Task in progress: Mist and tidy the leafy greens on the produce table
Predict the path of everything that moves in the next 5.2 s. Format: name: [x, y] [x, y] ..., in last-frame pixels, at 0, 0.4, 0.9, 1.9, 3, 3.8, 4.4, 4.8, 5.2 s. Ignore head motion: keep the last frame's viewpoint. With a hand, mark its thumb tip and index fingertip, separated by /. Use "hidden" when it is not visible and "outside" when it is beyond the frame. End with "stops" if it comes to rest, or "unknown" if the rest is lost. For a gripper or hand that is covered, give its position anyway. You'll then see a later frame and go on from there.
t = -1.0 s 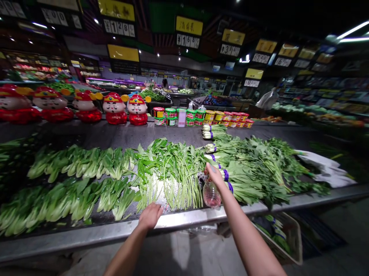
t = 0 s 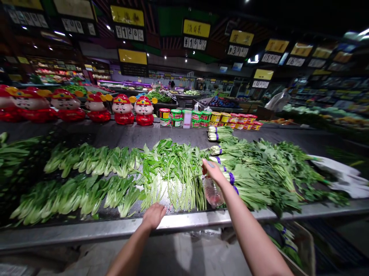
clear pink spray bottle: [213, 189] [210, 185] [201, 189] [183, 187] [172, 211] [176, 226] [180, 227] [184, 231] [182, 219]
left hand: [166, 208]/[165, 209] [167, 207]/[164, 212] [151, 209]/[148, 215] [144, 211]/[143, 217] stops
right hand: [203, 159]/[202, 169] [199, 157]/[198, 165] [188, 161]/[190, 170] [170, 160]/[172, 167] [158, 180]/[161, 190] [159, 195]/[165, 204] [162, 199]/[166, 207] [164, 203]/[170, 212] [170, 188]/[170, 193]

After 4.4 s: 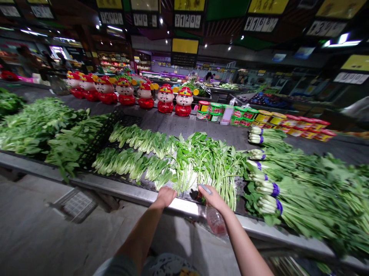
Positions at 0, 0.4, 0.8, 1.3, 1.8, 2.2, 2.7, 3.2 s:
clear pink spray bottle: [214, 216] [216, 221] [216, 210] [217, 203] [216, 190] [215, 184] [206, 186] [205, 184]
left hand: [177, 191]/[173, 197] [177, 191]/[173, 197] [177, 191]/[173, 197] [177, 192]/[174, 198] [177, 191]/[173, 197] [176, 191]/[173, 197] [173, 190]/[170, 194] [159, 185]/[156, 190]
right hand: [198, 186]/[200, 195] [199, 190]/[203, 200] [207, 179]/[204, 183] [212, 172]/[210, 180] [216, 160]/[214, 170] [212, 154]/[209, 160] [196, 164]/[197, 162] [201, 159]/[199, 159]

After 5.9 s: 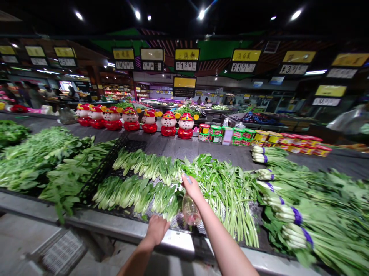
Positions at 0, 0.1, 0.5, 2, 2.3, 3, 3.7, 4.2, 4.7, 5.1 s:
clear pink spray bottle: [191, 207] [192, 205] [192, 204] [177, 193] [184, 189] [175, 188] [155, 197] [149, 197] [142, 194] [142, 192]
left hand: [169, 221]/[166, 227] [169, 221]/[165, 226] [160, 216]/[157, 218] [147, 215]/[146, 221] [147, 216]/[145, 223] [149, 215]/[146, 221] [126, 209]/[125, 208] [124, 209]/[126, 207] [125, 209]/[126, 209] [126, 209]/[125, 212]
right hand: [183, 174]/[182, 183] [183, 172]/[183, 181] [181, 172]/[183, 183] [166, 165]/[168, 174] [173, 163]/[174, 171] [165, 163]/[166, 172] [152, 169]/[152, 177] [147, 169]/[147, 176] [133, 174]/[140, 173] [135, 167]/[137, 173]

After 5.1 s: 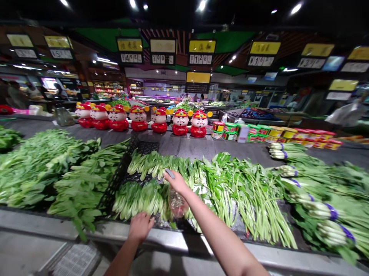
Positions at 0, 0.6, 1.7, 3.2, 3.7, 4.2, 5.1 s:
clear pink spray bottle: [177, 200] [176, 199] [166, 185] [159, 231] [155, 231] [164, 234] [189, 230]
left hand: [152, 217]/[150, 220] [153, 217]/[151, 220] [148, 216]/[147, 219] [136, 218]/[134, 221] [136, 218]/[134, 222] [136, 218]/[133, 222] [158, 216]/[156, 220]
right hand: [164, 173]/[165, 178] [168, 167]/[169, 177] [154, 158]/[158, 166] [142, 196]/[146, 206] [139, 195]/[143, 208] [146, 197]/[150, 210] [171, 194]/[173, 206]

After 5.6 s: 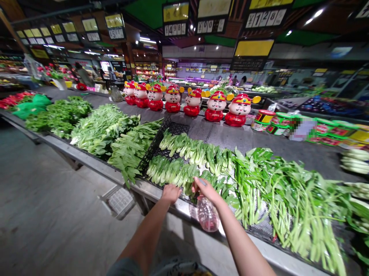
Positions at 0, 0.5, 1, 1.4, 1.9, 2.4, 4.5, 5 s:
clear pink spray bottle: [206, 212] [217, 213] [224, 217] [228, 225] [240, 214] [249, 218] [268, 226] [289, 237]
left hand: [181, 190]/[178, 193] [181, 190]/[178, 193] [189, 191]/[184, 193] [189, 192]/[185, 196] [190, 193]/[187, 197] unknown
right hand: [194, 176]/[195, 188] [206, 178]/[208, 190] [212, 180]/[211, 192] [211, 188]/[211, 199] [230, 191]/[225, 183] [236, 192]/[229, 189] [248, 194]/[240, 200] [263, 202]/[255, 207]

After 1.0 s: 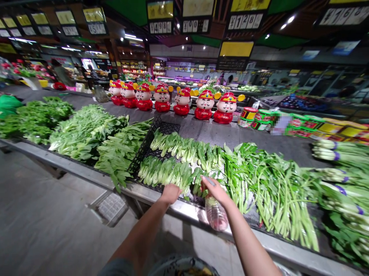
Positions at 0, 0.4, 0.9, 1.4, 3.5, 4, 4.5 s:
clear pink spray bottle: [215, 211] [219, 219] [230, 206] [238, 209] [254, 215] [272, 222] [282, 227]
right hand: [202, 176]/[202, 188] [202, 185]/[203, 195] [220, 185]/[215, 179] [226, 186]/[219, 184] [236, 187]/[229, 193] [249, 193]/[243, 198] [256, 198]/[250, 202]

